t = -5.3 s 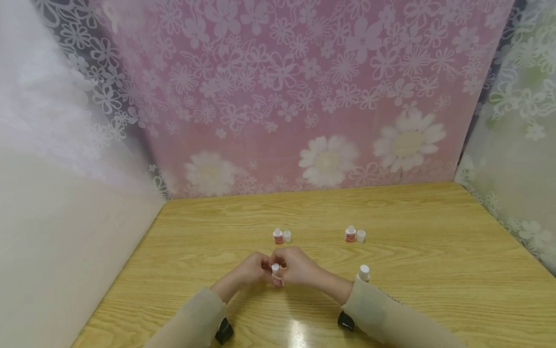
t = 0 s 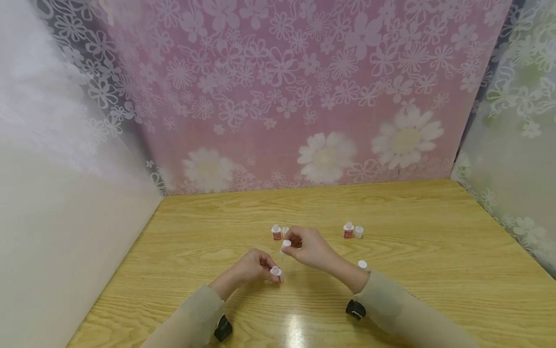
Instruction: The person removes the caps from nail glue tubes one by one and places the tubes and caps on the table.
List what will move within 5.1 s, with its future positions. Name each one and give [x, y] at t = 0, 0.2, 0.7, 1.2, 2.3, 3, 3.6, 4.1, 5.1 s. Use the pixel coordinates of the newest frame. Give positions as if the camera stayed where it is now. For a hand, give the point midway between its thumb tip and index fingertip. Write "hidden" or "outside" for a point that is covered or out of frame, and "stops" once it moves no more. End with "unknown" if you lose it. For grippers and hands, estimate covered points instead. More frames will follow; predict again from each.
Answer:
white nail glue cap: [286, 246] [287, 245] [291, 242] [293, 243] [289, 251] [290, 265] [288, 269] stops
left hand: [284, 275] [284, 275] [283, 274] [282, 273] [281, 271] [281, 271] [281, 271] [281, 272] [284, 252]
right hand: [288, 247] [290, 245] [294, 238] [301, 242] [295, 251] [296, 266] [295, 270] [295, 271] [308, 258]

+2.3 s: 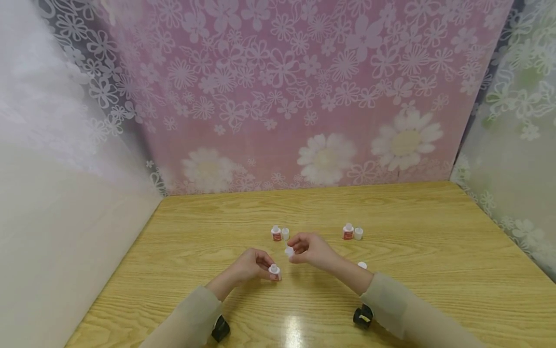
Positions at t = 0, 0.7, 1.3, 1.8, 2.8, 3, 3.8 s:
white nail glue cap: [289, 252] [290, 266] [288, 270] stops
left hand: [281, 272] [280, 271] [280, 272] [281, 272] [284, 253] [294, 251] [333, 252]
right hand: [294, 252] [296, 267] [295, 271] [294, 272] [308, 259] [316, 256] [357, 253]

